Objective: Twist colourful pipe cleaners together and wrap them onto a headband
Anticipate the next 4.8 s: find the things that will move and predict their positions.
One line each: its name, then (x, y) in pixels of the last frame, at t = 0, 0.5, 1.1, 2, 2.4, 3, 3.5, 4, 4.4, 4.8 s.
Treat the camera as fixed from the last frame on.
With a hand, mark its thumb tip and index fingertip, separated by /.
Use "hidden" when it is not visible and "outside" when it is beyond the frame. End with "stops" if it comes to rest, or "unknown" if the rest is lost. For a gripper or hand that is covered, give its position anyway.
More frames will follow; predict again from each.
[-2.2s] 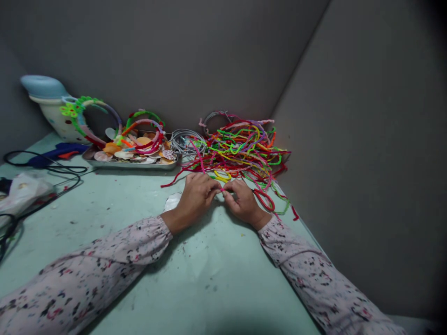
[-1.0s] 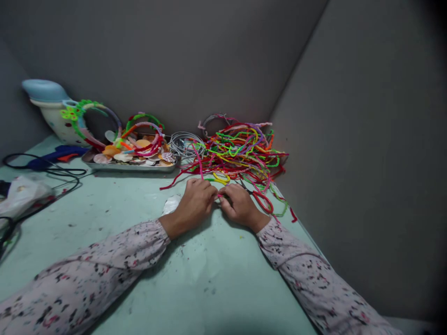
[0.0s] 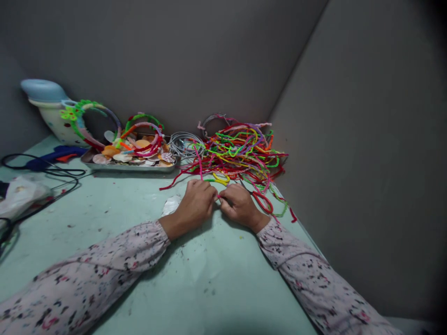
pink pipe cleaner: (201, 171) (202, 170) (202, 170) (209, 169) (212, 171) (184, 175) (190, 176) (159, 223) (168, 239) (170, 240)
thin metal headband: hidden hidden hidden (224, 185) (224, 185) (227, 173) (224, 173) (220, 190) hidden hidden
left hand: (214, 197)/(215, 199) (214, 197)/(215, 199) (215, 197)/(215, 199) (214, 196)/(223, 184) (216, 198)/(223, 184) (212, 199)/(225, 199) (210, 189)/(219, 172) (218, 190)/(221, 185) (219, 191)/(220, 191) (220, 193)/(222, 189)
right hand: (221, 200)/(219, 201) (222, 200)/(220, 200) (222, 200)/(219, 202) (233, 188)/(230, 191) (232, 189)/(229, 191) (237, 183)/(233, 185) (235, 188)/(232, 192) (228, 194)/(225, 198) (227, 196)/(223, 196) (229, 194)/(225, 190)

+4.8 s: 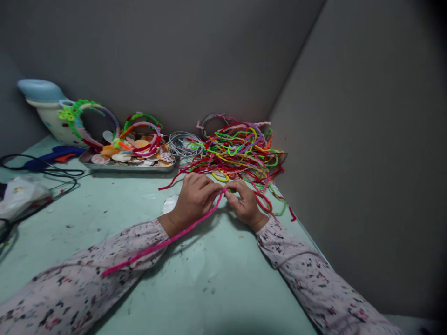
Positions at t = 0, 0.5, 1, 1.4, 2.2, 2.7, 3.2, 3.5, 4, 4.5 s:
pink pipe cleaner: (170, 240) (181, 244) (183, 239) (183, 238) (182, 235) (184, 234) (185, 235) (185, 235) (185, 235) (183, 227)
left hand: (219, 193)/(221, 189) (217, 192)/(218, 190) (215, 193)/(217, 195) (216, 191)/(216, 193) (214, 193)/(219, 190) (219, 190)/(218, 189) (219, 192)/(217, 190) (220, 193)/(216, 191) (219, 193)/(215, 192) (221, 191)/(215, 195)

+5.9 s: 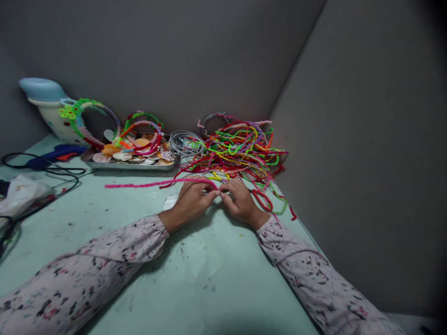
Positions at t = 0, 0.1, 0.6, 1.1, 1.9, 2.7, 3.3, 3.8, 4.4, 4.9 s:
pink pipe cleaner: (166, 183) (166, 174) (185, 157) (186, 158) (190, 154) (194, 150) (199, 167) (199, 171) stops

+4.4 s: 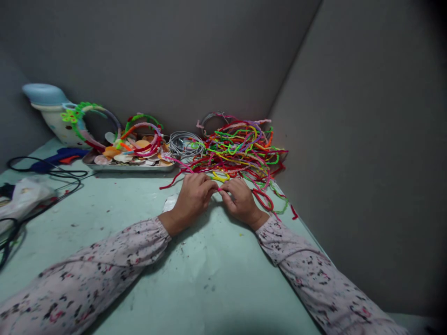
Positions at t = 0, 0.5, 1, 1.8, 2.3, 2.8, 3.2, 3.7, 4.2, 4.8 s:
pink pipe cleaner: (199, 172) (198, 172) (199, 173) (199, 171) (203, 168) (205, 173) (204, 172) (189, 191) (172, 226) (177, 236)
left hand: (216, 189)/(217, 188) (215, 189)/(216, 187) (214, 190)/(215, 191) (214, 190)/(216, 184) (214, 186)/(215, 185) (211, 187)/(215, 178) (213, 178)/(214, 176) (209, 187)/(223, 179) (216, 187)/(221, 185) (217, 190)/(223, 188)
right hand: (222, 192)/(219, 193) (222, 192)/(220, 191) (221, 193)/(219, 193) (221, 193)/(219, 193) (233, 183)/(229, 184) (234, 182)/(229, 183) (231, 186)/(228, 186) (232, 183)/(230, 185) (226, 192)/(223, 192) (224, 193)/(220, 191)

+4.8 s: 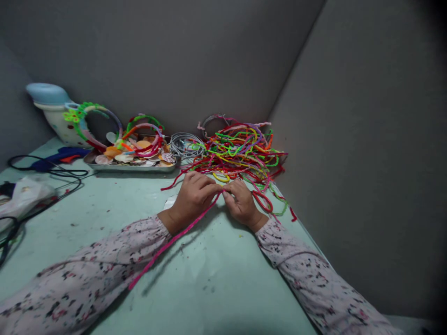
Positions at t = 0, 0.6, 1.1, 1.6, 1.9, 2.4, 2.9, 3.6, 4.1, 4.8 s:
pink pipe cleaner: (177, 236) (179, 239) (176, 236) (208, 202) (213, 199) (213, 199) (211, 202) (190, 218) stops
left hand: (217, 192)/(223, 190) (218, 191)/(221, 190) (217, 192)/(220, 190) (209, 184)/(206, 170) (213, 188)/(213, 176) (219, 191)/(219, 192) (219, 191)/(217, 195) (217, 195)/(220, 195) (216, 191)/(215, 190) (218, 193)/(215, 192)

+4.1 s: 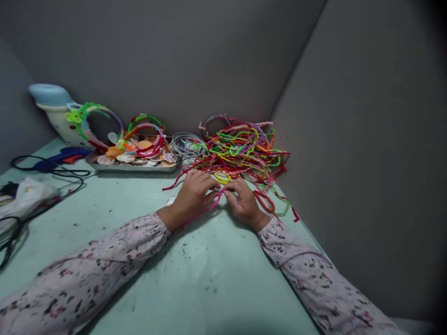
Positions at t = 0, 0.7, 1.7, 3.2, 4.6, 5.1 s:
pink pipe cleaner: (194, 219) (193, 220) (192, 219) (188, 207) stops

